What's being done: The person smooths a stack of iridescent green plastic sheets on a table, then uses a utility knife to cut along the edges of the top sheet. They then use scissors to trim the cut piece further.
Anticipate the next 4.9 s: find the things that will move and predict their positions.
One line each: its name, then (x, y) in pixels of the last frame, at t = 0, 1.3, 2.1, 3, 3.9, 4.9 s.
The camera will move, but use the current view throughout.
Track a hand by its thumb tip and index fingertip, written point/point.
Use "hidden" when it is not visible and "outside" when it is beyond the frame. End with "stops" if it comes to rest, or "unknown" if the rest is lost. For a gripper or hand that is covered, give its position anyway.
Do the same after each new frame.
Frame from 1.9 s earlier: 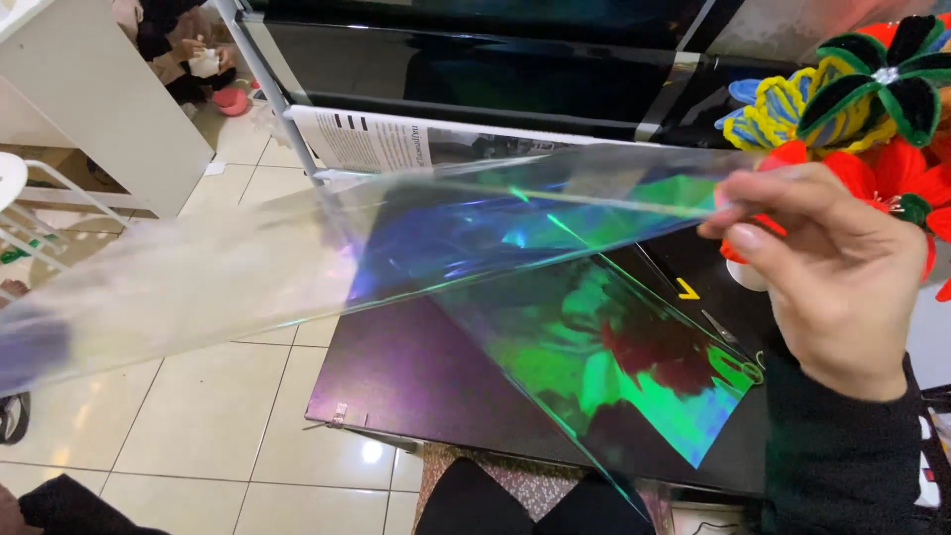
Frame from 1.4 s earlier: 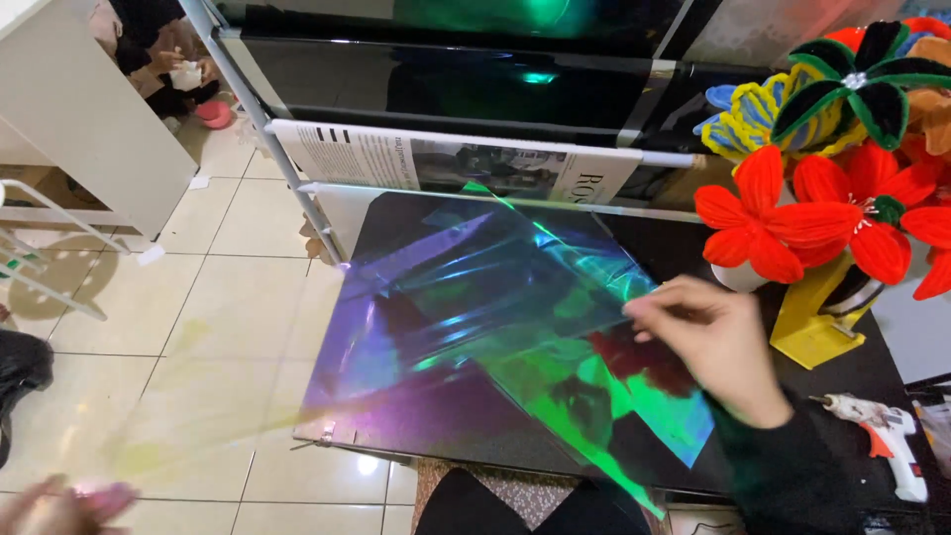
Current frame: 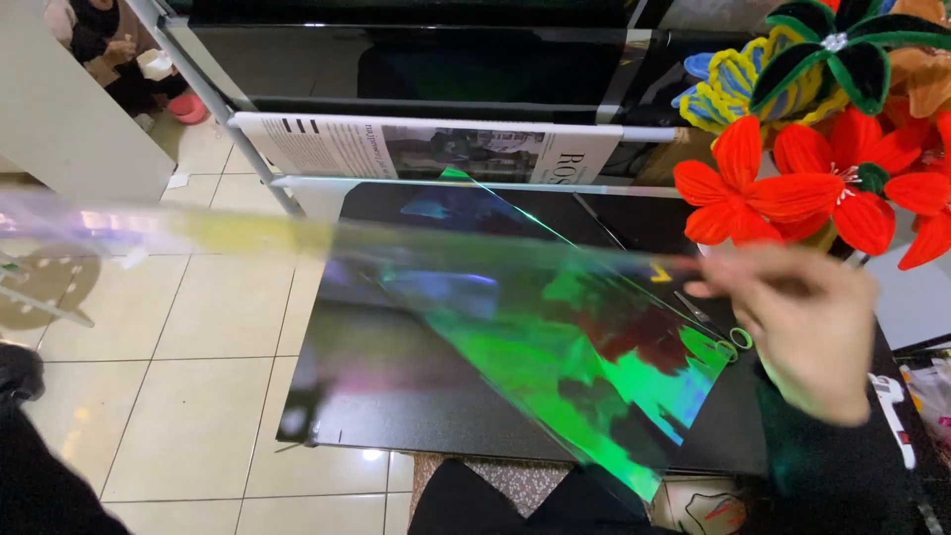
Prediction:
iridescent green plastic sheet: (327, 267) (514, 372) (534, 369) (530, 364) (542, 346) (548, 292)
left hand: (24, 384)/(16, 373) (393, 323)/(379, 290) (510, 326)/(526, 321) (512, 311)/(513, 301) (513, 333)/(513, 304) (376, 254)/(392, 255)
right hand: (714, 275)/(712, 269) (658, 401)/(653, 397) (517, 306)/(515, 301) (516, 299)/(517, 284) (525, 265)/(534, 251) (715, 144)/(741, 114)

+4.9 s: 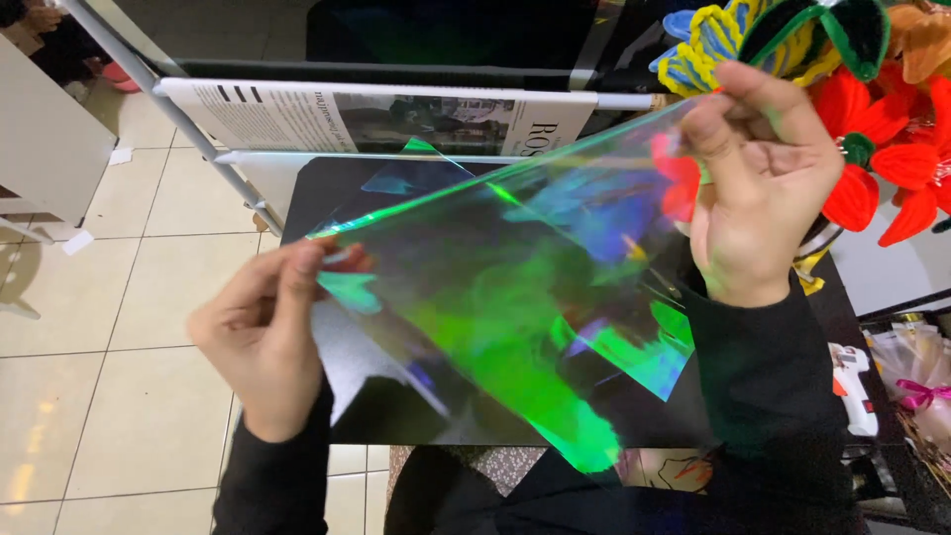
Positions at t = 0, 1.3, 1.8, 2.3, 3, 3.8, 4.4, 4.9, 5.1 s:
iridescent green plastic sheet: (513, 282) (465, 313) (448, 313) (461, 354) (488, 359) stops
left hand: (312, 246)/(334, 245) (390, 214)/(375, 173) (491, 214)/(502, 215) (299, 357)/(347, 351) (394, 281)/(395, 273) stops
right hand: (695, 111)/(724, 76) (537, 216)/(534, 209) (512, 259)/(530, 197) (636, 332)/(629, 326) (577, 267)/(580, 251) stops

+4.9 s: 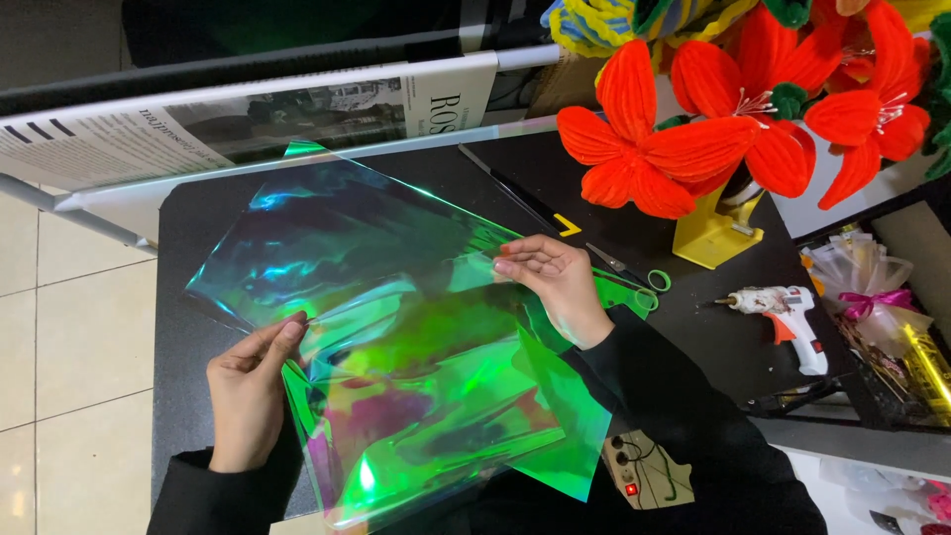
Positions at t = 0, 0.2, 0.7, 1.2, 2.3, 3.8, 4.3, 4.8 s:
iridescent green plastic sheet: (423, 394) (424, 395) (424, 396) (425, 392) (424, 384) (423, 381) (424, 358) (422, 312)
left hand: (296, 331)/(299, 317) (296, 330)/(299, 318) (295, 330)/(299, 319) (281, 327)/(287, 312) (273, 321)/(286, 307) (275, 320)/(287, 312) (282, 297)/(287, 292) (300, 255)/(285, 232)
right hand: (499, 271)/(503, 253) (500, 269)/(503, 254) (500, 271)/(505, 254) (502, 266)/(506, 249) (503, 264)/(507, 248) (505, 261)/(507, 249) (495, 234)/(501, 213) (482, 203)/(483, 188)

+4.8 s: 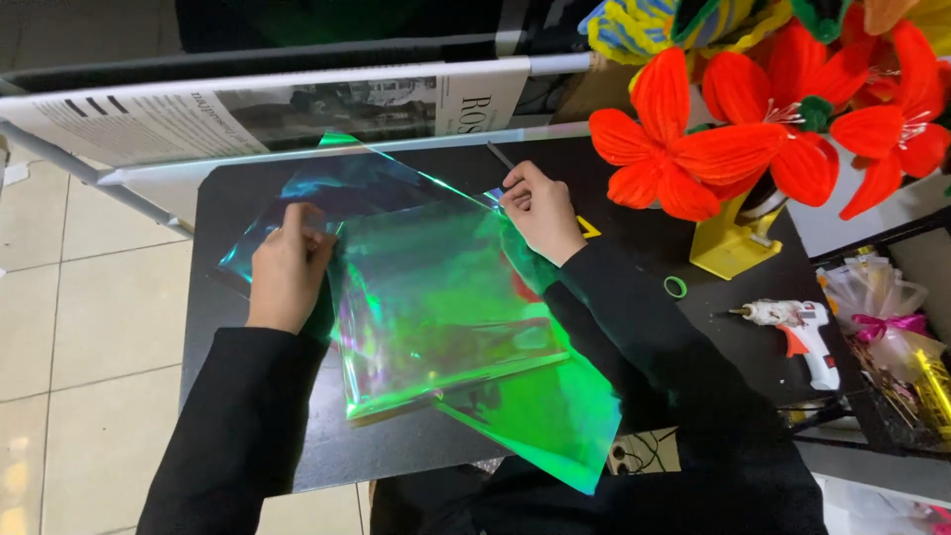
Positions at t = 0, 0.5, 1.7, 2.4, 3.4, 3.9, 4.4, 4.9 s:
left hand: (330, 241)/(318, 218) (327, 241)/(340, 241) (389, 334)/(395, 322) (439, 370)/(412, 311) (453, 422)/(418, 317) (451, 420)/(418, 314) (369, 454)/(402, 314) (370, 456)/(400, 315)
right hand: (507, 203)/(509, 188) (486, 211)/(473, 210) (474, 326)/(436, 315) (454, 366)/(434, 316) (470, 412)/(438, 318) (475, 412)/(434, 317) (484, 412)/(432, 320) (543, 390)/(500, 329)

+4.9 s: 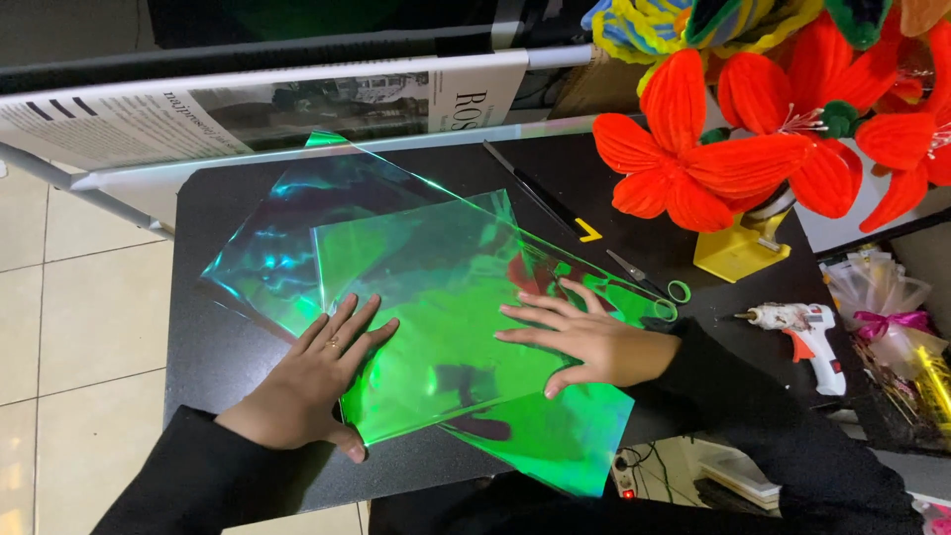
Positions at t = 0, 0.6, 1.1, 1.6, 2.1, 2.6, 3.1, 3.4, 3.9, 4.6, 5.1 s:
left hand: (366, 467)/(395, 323) (346, 445)/(430, 409) (455, 463)/(462, 412) (463, 454)/(464, 407) (459, 452)/(453, 405) (530, 457)/(511, 395) (488, 476)/(473, 411) (429, 481)/(405, 425) (377, 486)/(349, 447) (369, 442)/(401, 393) (356, 442)/(379, 408)
right hand: (544, 399)/(499, 336) (558, 398)/(526, 393) (485, 483)/(469, 403) (495, 482)/(487, 403) (549, 449)/(547, 389) (542, 459)/(546, 390) (533, 460)/(532, 394) (535, 455)/(531, 395) (549, 435)/(532, 395) (558, 392)/(509, 380) (545, 396)/(526, 386)

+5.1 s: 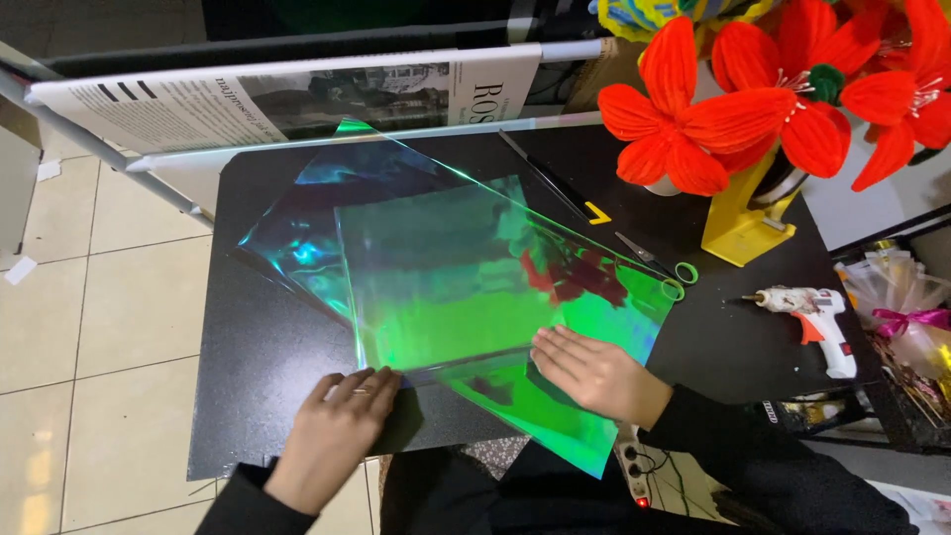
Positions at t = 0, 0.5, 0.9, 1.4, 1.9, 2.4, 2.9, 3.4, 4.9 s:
iridescent green plastic sheet: (446, 276) (289, 288) (420, 336) (417, 332) (418, 325) (414, 325) stops
left hand: (371, 404)/(394, 374) outside/(219, 27) (430, 190)/(434, 199) (445, 209)/(432, 201) (502, 263)/(453, 204) (455, 205)/(444, 209) (444, 207)/(446, 210) (445, 218)/(448, 204) (514, 284)/(471, 222)
right hand: (552, 368)/(533, 356) (538, 380)/(533, 348) (543, 337)/(540, 322) (537, 343)/(536, 331) (520, 356)/(530, 343) (527, 368)/(531, 347) (376, 347)/(342, 296) (426, 272)/(441, 193) (524, 418)/(529, 311)

